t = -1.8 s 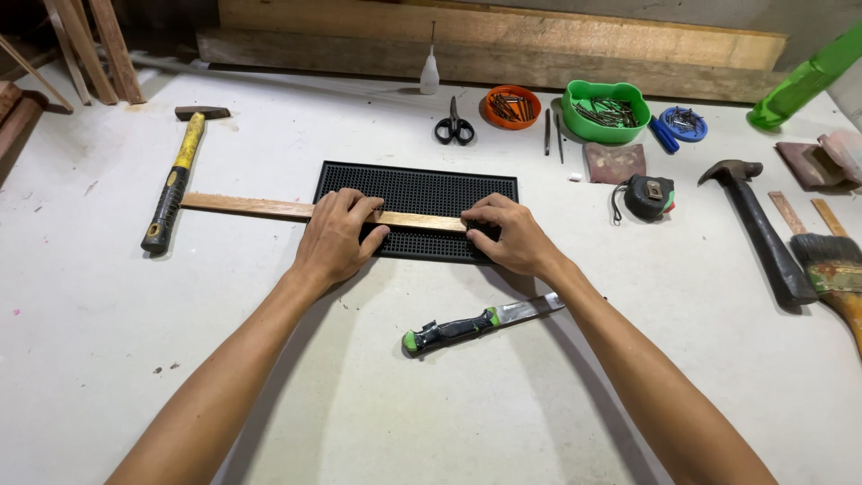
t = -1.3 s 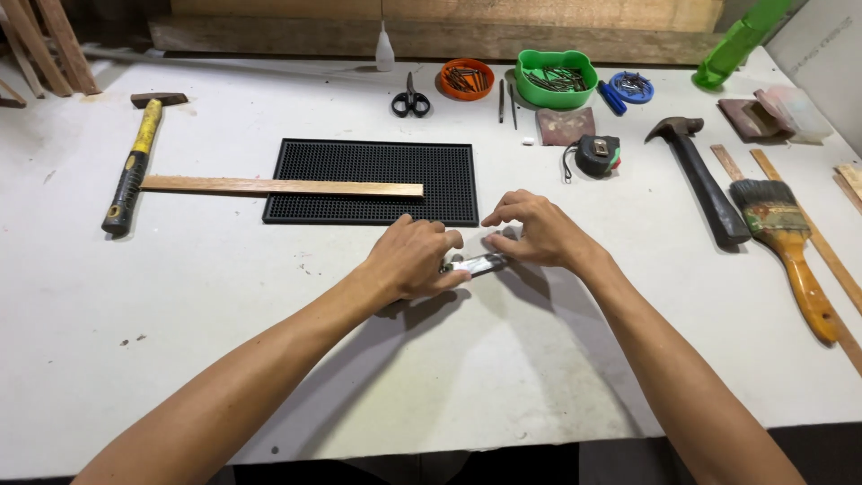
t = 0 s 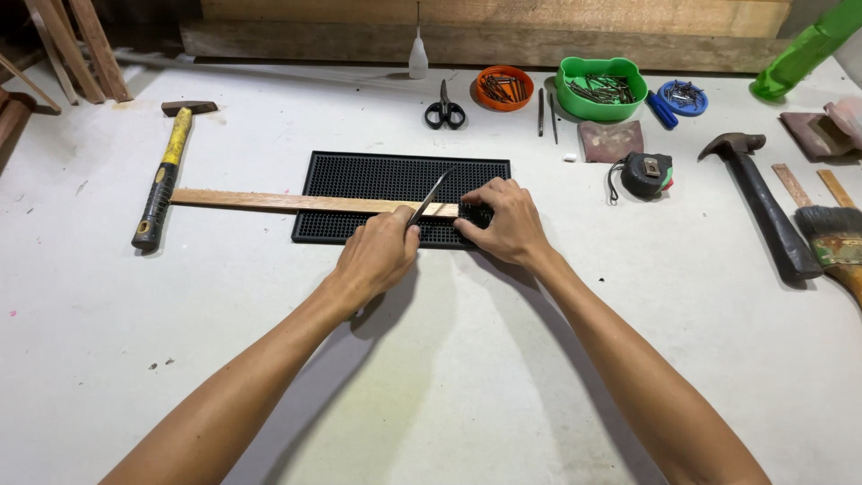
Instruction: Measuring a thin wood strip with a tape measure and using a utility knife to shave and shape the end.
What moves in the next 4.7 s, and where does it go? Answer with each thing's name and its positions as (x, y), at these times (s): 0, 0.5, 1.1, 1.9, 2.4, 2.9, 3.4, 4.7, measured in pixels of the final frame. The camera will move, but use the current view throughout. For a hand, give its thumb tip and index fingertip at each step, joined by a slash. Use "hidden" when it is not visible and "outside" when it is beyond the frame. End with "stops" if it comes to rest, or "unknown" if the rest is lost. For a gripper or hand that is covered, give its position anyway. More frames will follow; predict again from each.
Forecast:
knife with black and green handle: (408, 226) (426, 260) (424, 259) (419, 267) (421, 272) (439, 253) (644, 302) (711, 264)
left hand: (414, 228)/(409, 223) (429, 245)/(432, 197) (430, 244)/(433, 203) (429, 252)/(433, 212) (430, 254)/(430, 213) (448, 229)/(457, 224) (667, 282)/(659, 286) (731, 240)/(715, 217)
right hand: (461, 222)/(468, 202) (465, 224)/(462, 208) (465, 224)/(465, 215) (466, 224)/(470, 215) (467, 225)/(471, 216) (482, 225)/(486, 215) (681, 282)/(691, 244) (712, 278)/(730, 225)

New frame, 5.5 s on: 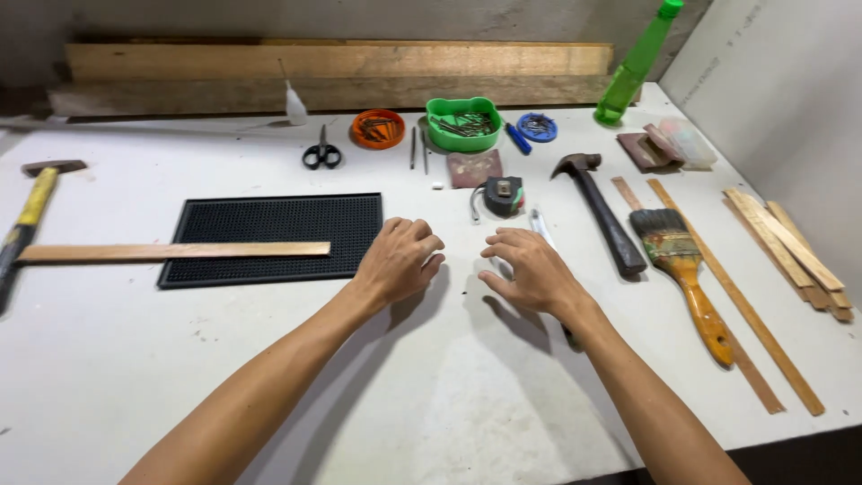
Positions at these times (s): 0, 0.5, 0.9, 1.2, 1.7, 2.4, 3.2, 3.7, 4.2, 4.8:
long thin pale wood strip: (175, 252) (175, 252) (188, 250) (200, 252) (201, 238) (282, 230) (286, 243) (278, 241) (274, 240) (273, 232)
left hand: (440, 260)/(435, 252) (241, 299)/(230, 281) (152, 289)/(140, 276) (116, 268)/(122, 251) (112, 241)/(118, 242) (217, 248)/(208, 236) (244, 256)/(232, 247) (244, 249)/(245, 244) (243, 248)/(238, 243) (347, 258)/(343, 226)
right hand: (485, 277)/(488, 258) (299, 292)/(291, 265) (213, 278)/(205, 254) (188, 265)/(188, 250) (203, 241)/(204, 235) (291, 241)/(290, 223) (317, 249)/(310, 240) (327, 242)/(329, 225) (326, 248)/(336, 242) (402, 281)/(400, 242)

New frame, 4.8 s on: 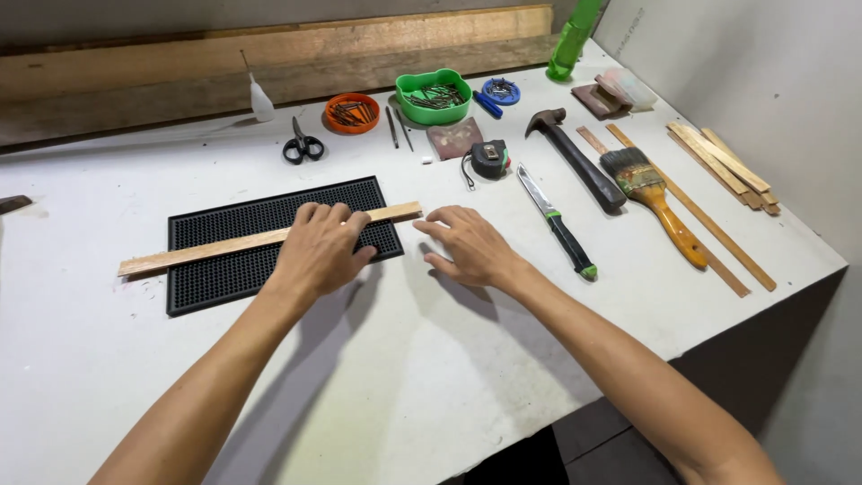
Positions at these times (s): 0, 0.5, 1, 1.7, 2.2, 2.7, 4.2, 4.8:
worn reddish-brown sandpaper piece: (455, 139) (455, 139) (463, 146) (473, 101) (475, 109) (383, 164) (270, 247) (237, 260)
left hand: (370, 247)/(358, 218) (450, 193)/(442, 166) (450, 138)/(438, 133) (463, 103)/(450, 87) (464, 104)/(459, 88) (407, 171)/(379, 152) (246, 261)/(262, 235) (232, 278)/(242, 248)
right hand: (428, 261)/(418, 224) (500, 183)/(496, 157) (482, 132)/(483, 119) (497, 97)/(508, 86) (516, 97)/(512, 91) (418, 187)/(386, 162) (292, 261)/(280, 241) (267, 272)/(256, 247)

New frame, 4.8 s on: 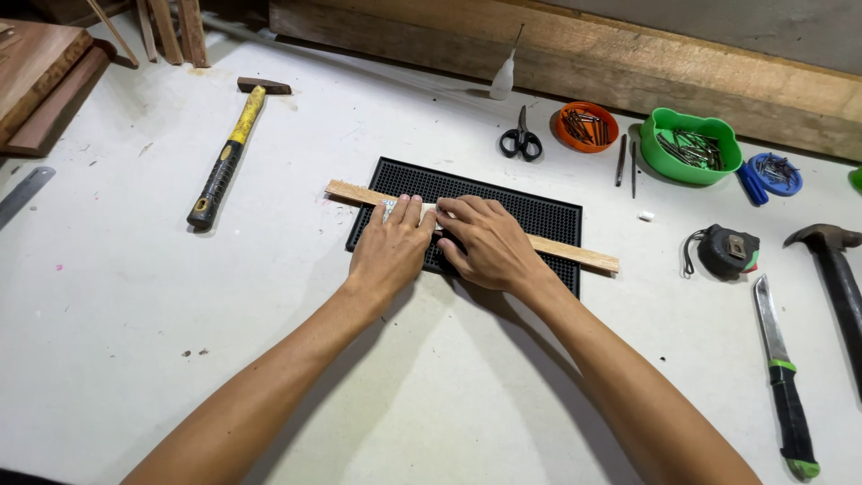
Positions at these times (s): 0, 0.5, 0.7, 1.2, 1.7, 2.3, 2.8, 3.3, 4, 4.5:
long thin pale wood strip: (469, 226) (453, 213) (467, 224) (453, 215) (458, 217) (459, 214) (470, 226) (460, 219) (483, 228) (483, 228)
worn reddish-brown sandpaper piece: (415, 212) (455, 215) (431, 208) (445, 209) (406, 202) (451, 208) (453, 217) (432, 206) (600, 260) (666, 285)
left hand: (411, 231)/(430, 206) (444, 227)/(465, 210) (410, 220)/(436, 203) (431, 226)/(455, 210) (383, 215)/(409, 198) (438, 224)/(460, 205) (443, 233)/(465, 214) (420, 211)/(430, 202) (623, 261)/(620, 252) (697, 292)/(702, 254)
right hand: (444, 242)/(443, 212) (474, 257)/(475, 218) (441, 249)/(441, 206) (460, 255)/(459, 215) (417, 249)/(415, 200) (471, 261)/(468, 211) (475, 269)/(471, 217) (470, 252)/(468, 206) (650, 267)/(651, 255) (713, 303)/(739, 279)

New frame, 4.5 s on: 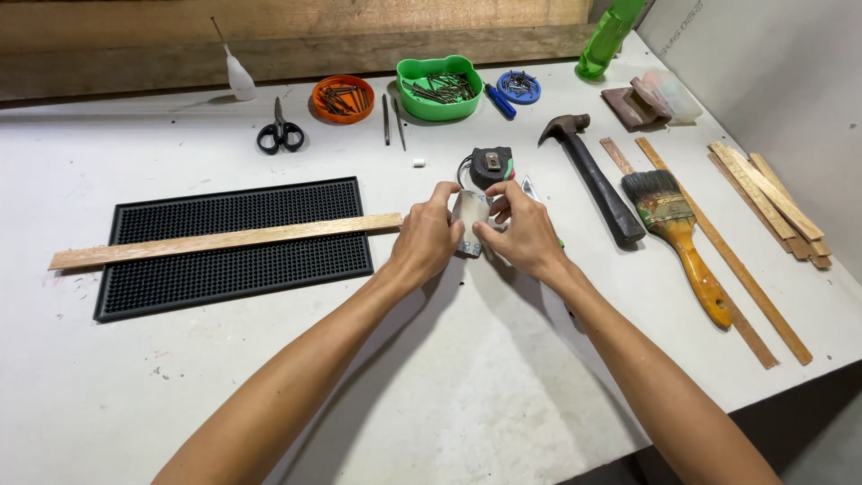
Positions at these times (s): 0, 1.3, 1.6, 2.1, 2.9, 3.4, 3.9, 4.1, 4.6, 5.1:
long thin pale wood strip: (232, 240) (232, 240) (232, 240) (226, 243) (83, 268) outside outside outside outside outside
left hand: (460, 222)/(454, 187) (392, 291)/(389, 238) (303, 313)/(290, 258) (206, 257)/(193, 219) (81, 296)/(55, 282) outside outside outside (121, 332)/(88, 274) (221, 312)/(197, 291)
right hand: (477, 226)/(489, 197) (432, 246)/(422, 223) (336, 265)/(325, 238) (281, 238)/(272, 213) (162, 241)/(156, 228) outside outside (3, 349)/outside (193, 290)/(168, 229) (280, 311)/(258, 236)

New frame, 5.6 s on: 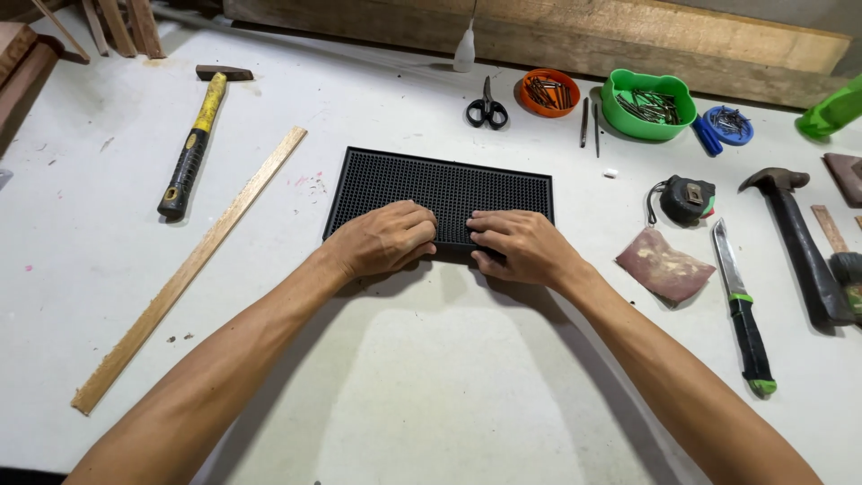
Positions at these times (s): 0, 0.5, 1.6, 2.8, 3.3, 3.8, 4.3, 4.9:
long thin pale wood strip: (201, 255) (201, 255) (191, 239) (449, 208) (456, 222) (456, 224) (441, 215) (441, 215)
worn reddish-brown sandpaper piece: (664, 265) (664, 265) (664, 265) (664, 265) (664, 265) (664, 265) (664, 265) (654, 246)
black rubber grid mat: (442, 203) (445, 236) stops
left hand: (437, 247)/(423, 237) (440, 294)/(422, 282) (166, 264)/(150, 264) (412, 227)/(411, 207) (427, 227)/(430, 216) (429, 239)/(431, 222) (558, 251)/(580, 205) (657, 235)/(657, 211)
right hand: (476, 254)/(476, 239) (478, 295)/(481, 276) (204, 215)/(185, 208) (483, 230)/(473, 208) (494, 236)/(495, 227) (504, 247)/(501, 220) (660, 255)/(667, 212) (693, 252)/(718, 234)

